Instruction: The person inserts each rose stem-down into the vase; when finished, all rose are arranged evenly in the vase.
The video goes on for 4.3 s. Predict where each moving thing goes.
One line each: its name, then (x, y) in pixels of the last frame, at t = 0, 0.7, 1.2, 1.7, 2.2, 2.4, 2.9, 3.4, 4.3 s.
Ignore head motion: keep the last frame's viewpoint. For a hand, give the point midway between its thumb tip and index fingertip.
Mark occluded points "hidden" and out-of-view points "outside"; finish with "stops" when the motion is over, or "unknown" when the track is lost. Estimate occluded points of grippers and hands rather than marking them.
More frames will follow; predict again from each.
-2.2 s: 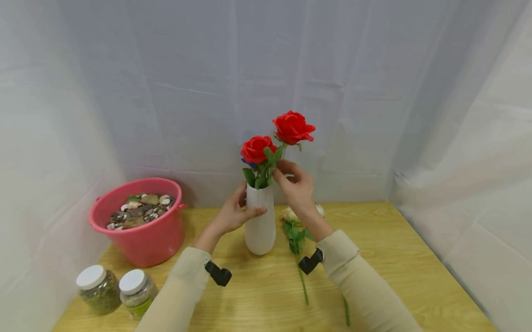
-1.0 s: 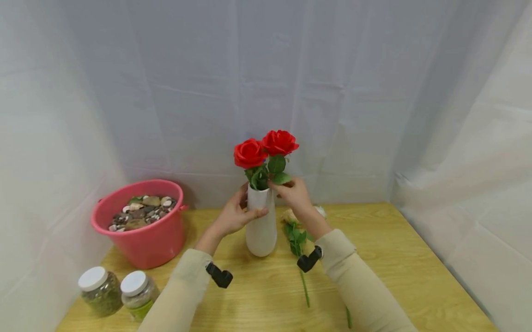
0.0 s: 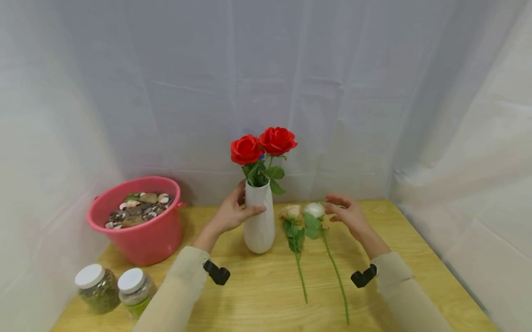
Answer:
white rose: (314, 211) (314, 211) (314, 211) (316, 212) (321, 207) (327, 196) (338, 169) (356, 144) (398, 133)
right hand: (316, 199) (322, 233) (320, 240) (318, 244) (321, 239) (321, 230) (319, 208) (317, 186) (322, 158)

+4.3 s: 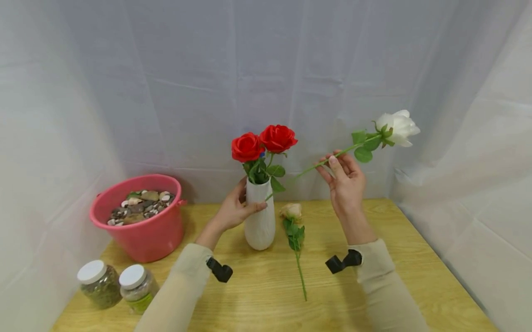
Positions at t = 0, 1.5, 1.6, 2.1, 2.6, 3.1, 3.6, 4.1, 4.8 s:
white rose: (397, 129) (337, 127) (332, 129) (311, 134) (313, 135) (314, 134) (316, 129) (313, 123) (307, 125)
right hand: (322, 155) (276, 164) (274, 166) (265, 172) (267, 173) (270, 164) (271, 161) (274, 156) (270, 160)

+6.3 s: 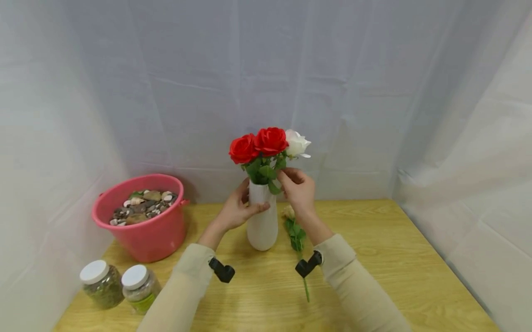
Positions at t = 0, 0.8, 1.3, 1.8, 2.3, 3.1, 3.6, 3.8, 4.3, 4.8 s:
peach rose: (289, 214) (289, 214) (289, 214) (289, 214) (299, 215) (300, 216) (300, 217) (303, 216) (301, 214) (316, 185)
right hand: (271, 171) (270, 174) (290, 180) (292, 217) (290, 236) (292, 245) (294, 244) (295, 242) (293, 241) (295, 217)

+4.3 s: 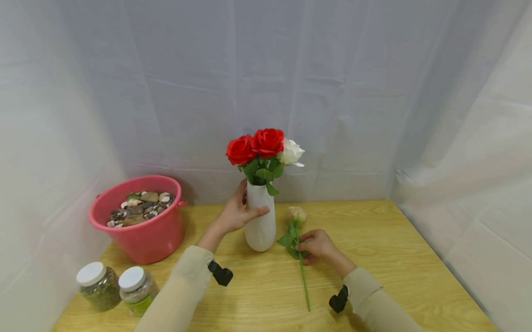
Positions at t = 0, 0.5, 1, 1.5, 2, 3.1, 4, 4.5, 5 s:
peach rose: (297, 215) (312, 186) (347, 160) (373, 144) (377, 140) (329, 142) (318, 129) (306, 146) (307, 142)
right hand: (290, 242) (293, 218) (307, 190) (316, 166) (316, 156) (276, 167) (274, 161) (267, 172) (269, 170)

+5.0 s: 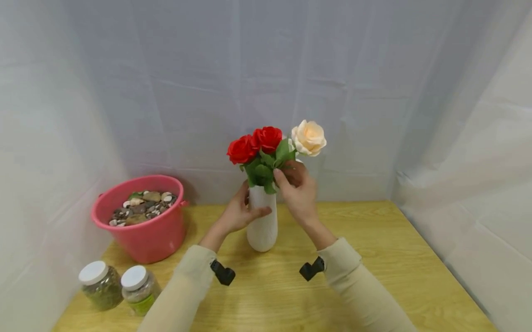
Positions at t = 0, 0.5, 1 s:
peach rose: (308, 138) (310, 141) (286, 155)
right hand: (271, 168) (273, 163) (262, 179)

